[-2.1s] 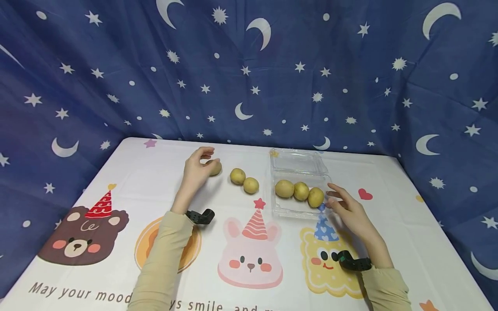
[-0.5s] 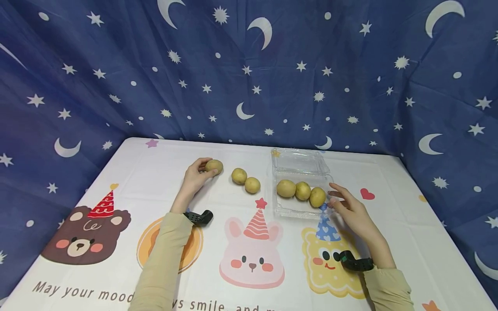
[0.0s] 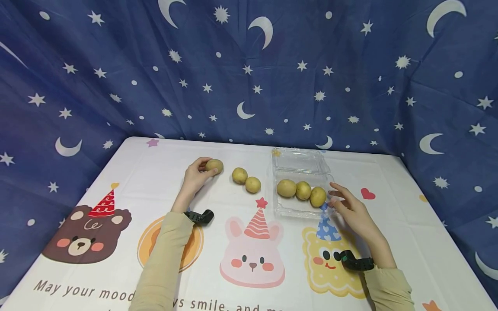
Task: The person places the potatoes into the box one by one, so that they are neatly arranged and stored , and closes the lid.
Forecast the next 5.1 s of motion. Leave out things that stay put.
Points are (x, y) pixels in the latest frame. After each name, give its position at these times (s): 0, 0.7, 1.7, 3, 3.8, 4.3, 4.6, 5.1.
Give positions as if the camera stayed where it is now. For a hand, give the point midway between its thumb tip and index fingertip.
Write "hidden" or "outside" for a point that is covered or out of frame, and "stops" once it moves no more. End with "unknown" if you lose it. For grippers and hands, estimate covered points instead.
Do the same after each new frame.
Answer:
small yellow-brown potato: (215, 167) (215, 166) (217, 161) (234, 162) (244, 166) (255, 172) (263, 177) (277, 183)
left hand: (213, 164) (213, 164) (216, 159) (233, 160) (244, 165) (254, 170) (262, 176) (277, 182)

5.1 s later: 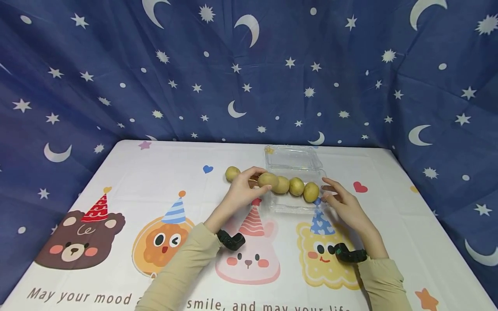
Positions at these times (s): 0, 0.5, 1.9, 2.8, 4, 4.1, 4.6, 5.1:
small yellow-brown potato: (268, 181) (282, 184) (311, 199) stops
left hand: (268, 180) (283, 183) (310, 198) (307, 197) (308, 190) (305, 189) (290, 176) (264, 161)

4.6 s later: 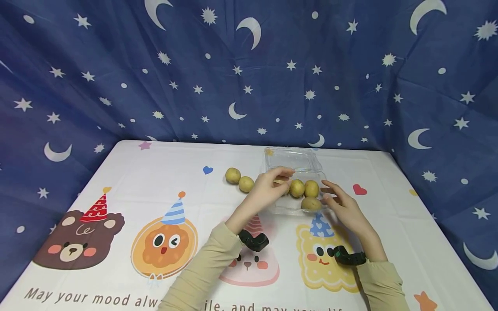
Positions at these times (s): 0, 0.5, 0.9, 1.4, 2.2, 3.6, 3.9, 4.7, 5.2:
left hand: (290, 177) (264, 162) (244, 158) (231, 161) (231, 169) (233, 173) (233, 173) (233, 171) (234, 167)

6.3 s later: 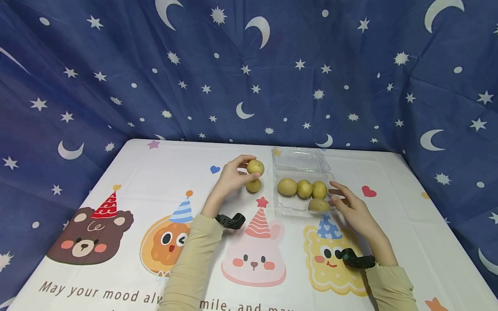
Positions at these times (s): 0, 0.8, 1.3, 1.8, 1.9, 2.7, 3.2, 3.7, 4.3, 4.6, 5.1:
small yellow potato: (255, 168) (279, 178) (290, 187) (296, 192) (298, 193) (302, 198) (299, 203) stops
left hand: (257, 166) (280, 177) (292, 186) (298, 192) (299, 194) (304, 197) (304, 198) (305, 198) (305, 192) (304, 190) (290, 177)

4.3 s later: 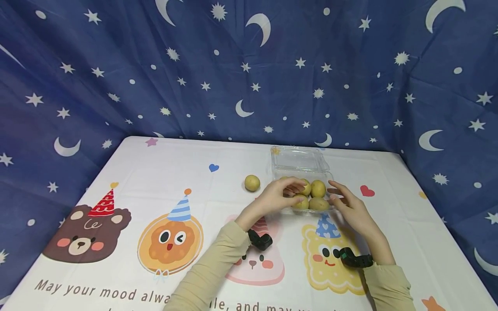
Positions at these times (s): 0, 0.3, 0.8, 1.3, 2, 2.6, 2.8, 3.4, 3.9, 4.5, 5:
left hand: (305, 191) (303, 189) (289, 176) (270, 164) (256, 167) (254, 174) (254, 177) stops

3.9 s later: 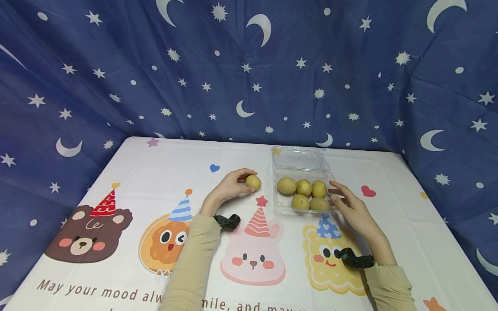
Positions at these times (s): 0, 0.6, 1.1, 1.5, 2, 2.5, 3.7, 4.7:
small yellow potato: (253, 183) (254, 181) (254, 180) (254, 178) (257, 177) (263, 177) (283, 186) (286, 201)
left hand: (254, 183) (256, 182) (256, 179) (256, 177) (259, 176) (264, 177) (285, 186) (290, 197)

